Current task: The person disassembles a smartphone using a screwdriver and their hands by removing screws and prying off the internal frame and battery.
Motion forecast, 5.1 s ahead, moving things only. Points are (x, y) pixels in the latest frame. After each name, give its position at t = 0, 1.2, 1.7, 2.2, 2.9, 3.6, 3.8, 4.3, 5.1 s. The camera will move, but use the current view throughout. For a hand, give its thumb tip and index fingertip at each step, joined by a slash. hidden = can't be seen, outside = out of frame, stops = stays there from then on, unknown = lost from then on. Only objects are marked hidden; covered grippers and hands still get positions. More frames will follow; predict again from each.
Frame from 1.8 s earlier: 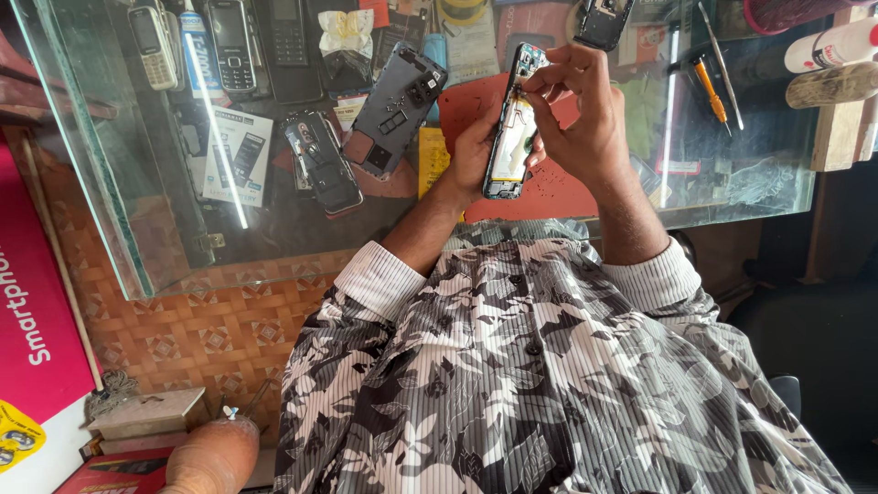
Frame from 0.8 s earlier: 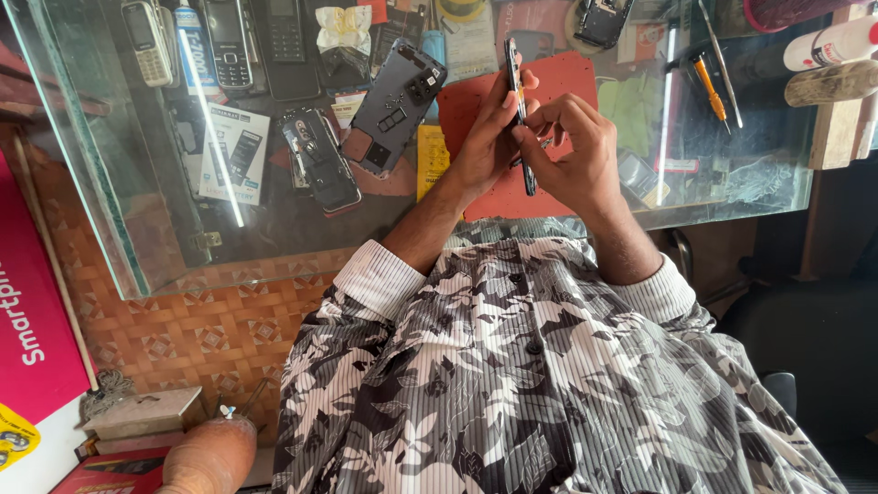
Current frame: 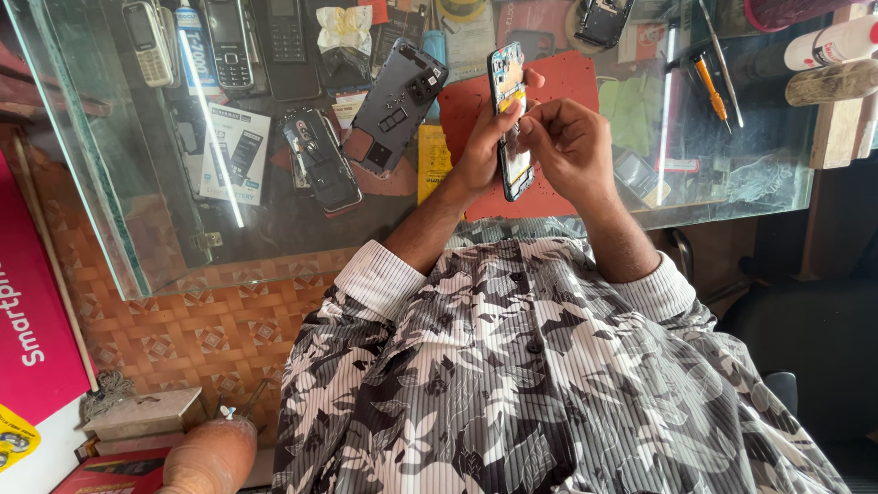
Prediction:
opened smartphone body: (510, 121) (508, 122) (505, 121) (499, 120) (499, 111) (504, 96) stops
white and yellow phone battery: (516, 141) (512, 138) (508, 136) (505, 136) (511, 123) (502, 103) stops
small orange flex cable: hidden hidden (534, 102) (571, 98) (583, 107) (555, 124) (561, 126) (574, 118) (588, 112)
left hand: (512, 101)/(537, 80) (507, 109)/(523, 61) (504, 110)/(528, 74) (476, 80)/(515, 59) (501, 92)/(477, 77) (543, 124)/(552, 121) (548, 126)/(559, 118) (559, 138)/(567, 127) (563, 132)/(569, 128)
right hand: (523, 120)/(524, 123) (525, 101)/(522, 110) (532, 98)/(530, 107) (592, 76)/(584, 86) (617, 108)/(619, 113) (586, 138)/(596, 130) (572, 135)/(588, 136) (580, 127)/(586, 127) (585, 123)/(582, 126)

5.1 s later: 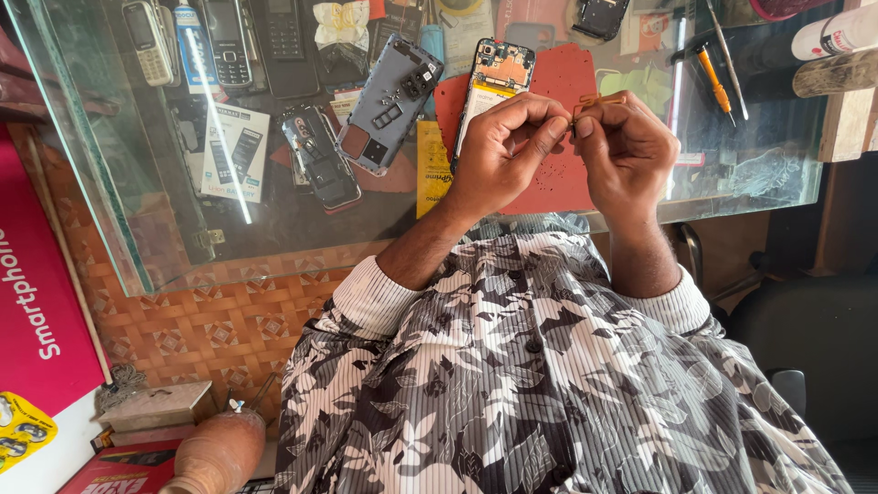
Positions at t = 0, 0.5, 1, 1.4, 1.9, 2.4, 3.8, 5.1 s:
small orange flex cable: (587, 106) (568, 101) (564, 126) (565, 133) (466, 106) (438, 121) (549, 120) (549, 120)
small black screwdriver: hidden hidden hidden hidden (531, 143) (586, 118) (597, 84) (597, 84)
grimy squeeze bottle with nozzle: (836, 73) (836, 73) (836, 73) (836, 73) (836, 73) (836, 73) (800, 100) (628, 144)
left hand: (561, 127)/(567, 123) (557, 126)/(563, 127) (553, 124)/(559, 127) (552, 130)/(561, 128) (458, 110)/(468, 113) (429, 130)/(441, 131) (526, 144)/(532, 132) (542, 134)/(537, 129)
right hand: (585, 118)/(582, 120) (585, 117)/(580, 129) (566, 132)/(576, 122) (592, 126)/(594, 121) (552, 139)/(553, 121) (574, 98)/(579, 99) (781, 104)/(819, 95) (592, 195)/(619, 169)

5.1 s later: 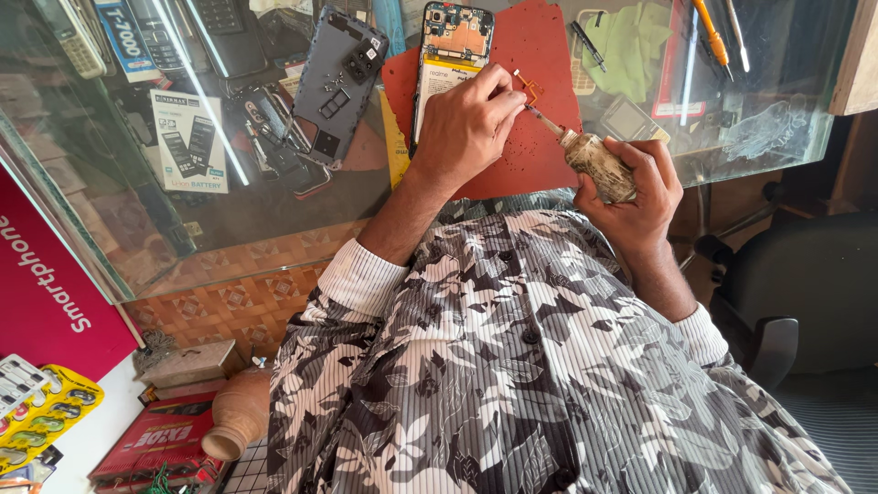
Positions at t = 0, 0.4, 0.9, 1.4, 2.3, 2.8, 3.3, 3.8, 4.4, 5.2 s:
small orange flex cable: (527, 89) (527, 89) hidden hidden (558, 159) (567, 174) (571, 186) (573, 185) (581, 189) (585, 200)
grimy squeeze bottle with nozzle: (599, 165) (658, 143) (863, 36) (854, 38) stops
left hand: (523, 107)/(517, 101) (524, 107)/(516, 102) (511, 103)/(510, 93) (517, 105)/(510, 100) (555, 179)/(541, 157) (560, 191)/(547, 180) (565, 197)/(551, 185) (568, 196)/(557, 186) (574, 199)/(566, 191) (570, 205)/(567, 196)
right hand: (582, 174)/(610, 144) (643, 152)/(679, 129) (851, 32)/outside (749, 80)/(756, 85) (565, 158)/(575, 151) (569, 173)/(585, 165) (571, 174)/(591, 179) (579, 162)/(592, 180) (567, 172)/(596, 191) (571, 193)/(609, 192)

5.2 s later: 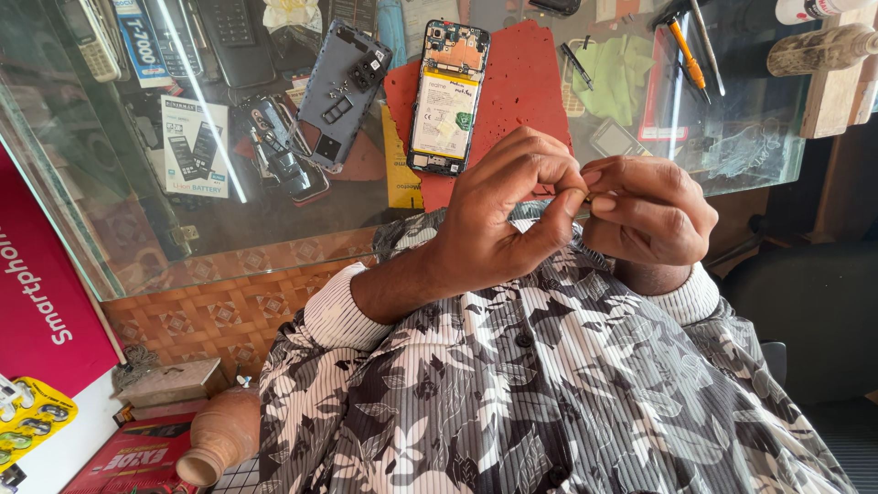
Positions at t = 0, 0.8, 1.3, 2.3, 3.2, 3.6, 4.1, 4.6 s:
small orange flex cable: (586, 199) (577, 179) (526, 132) (551, 145) (565, 194) (540, 147) (513, 116) (338, 88)
left hand: (573, 200)/(571, 191) (558, 171)/(571, 171) (500, 120)/(526, 126) (544, 155)/(542, 138) (545, 212)/(566, 192) (520, 153)/(535, 118) (486, 138)/(487, 106) (328, 102)/(315, 89)
right hand: (573, 192)/(608, 191) (580, 155)/(605, 166) (671, 70)/(679, 76) (560, 143)/(562, 146) (557, 173)/(582, 166) (560, 153)/(566, 146) (535, 119)/(522, 121) (538, 107)/(530, 97)

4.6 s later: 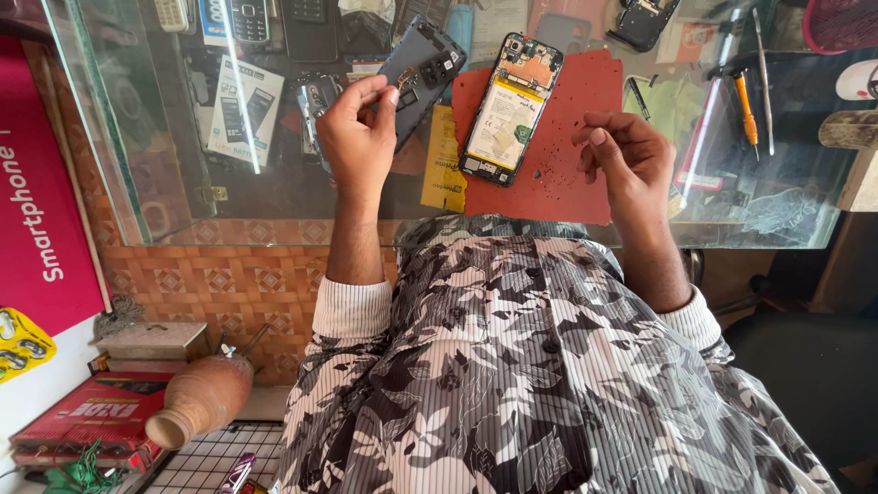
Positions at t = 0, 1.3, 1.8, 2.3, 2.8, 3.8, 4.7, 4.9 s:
opened smartphone body: (512, 110) (515, 105) (529, 125) (527, 113) (523, 116) (506, 113) (549, 106) (544, 109)
white and yellow phone battery: (505, 123) (514, 118) (532, 139) (529, 134) (527, 130) (512, 129) (550, 125) (547, 128)
small orange flex cable: (405, 80) (446, 52) stops
left hand: (391, 91)/(382, 77) (476, 107)/(468, 107) (495, 133)/(483, 133) (617, 105)/(601, 102) (490, 95)/(481, 79) (504, 105)/(493, 97) (547, 109)/(546, 79) (541, 110)/(538, 84)
right hand: (597, 132)/(589, 122) (543, 171)/(547, 155) (548, 170)/(552, 156) (545, 175)/(550, 161) (544, 168)/(564, 136) (531, 154)/(548, 113) (576, 84)/(581, 74) (568, 84)/(578, 74)

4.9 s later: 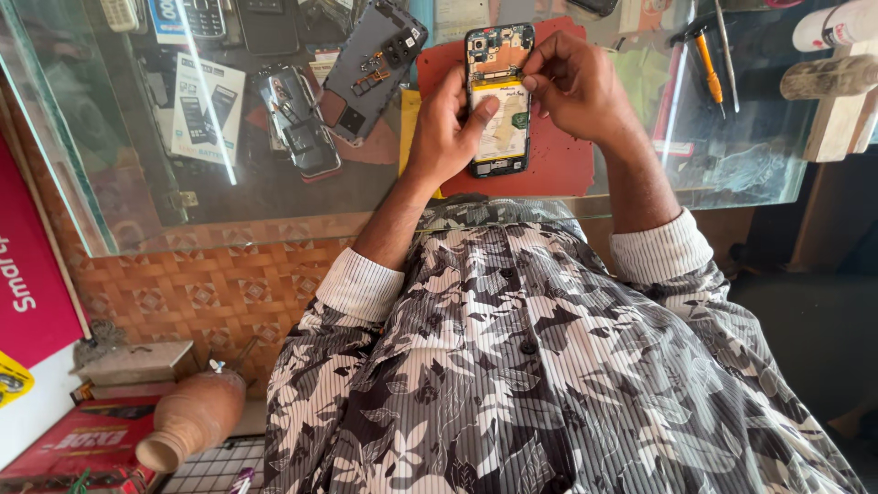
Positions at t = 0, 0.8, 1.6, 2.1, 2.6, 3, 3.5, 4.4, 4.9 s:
opened smartphone body: (499, 100) (484, 102) (495, 116) (492, 104) (501, 103) (503, 102) (499, 100) (503, 111) (531, 137)
white and yellow phone battery: (502, 121) (496, 118) (504, 111) (496, 117) (504, 110) (506, 108) (528, 126) (578, 151) (584, 94)
left hand: (496, 102)/(491, 75) (478, 107)/(469, 91) (457, 92)/(475, 103) (465, 102)/(475, 107) (466, 90)/(472, 112) (464, 90)/(476, 101) (460, 82)/(464, 109) (483, 74)/(472, 86) (557, 110)/(554, 87)
right hand: (520, 74)/(528, 62) (520, 97)/(523, 89) (531, 71)/(537, 64) (512, 78)/(502, 112) (510, 77)/(510, 119) (512, 83)/(510, 122) (538, 143)/(583, 117) (551, 145)/(568, 134) (589, 101)/(589, 73)

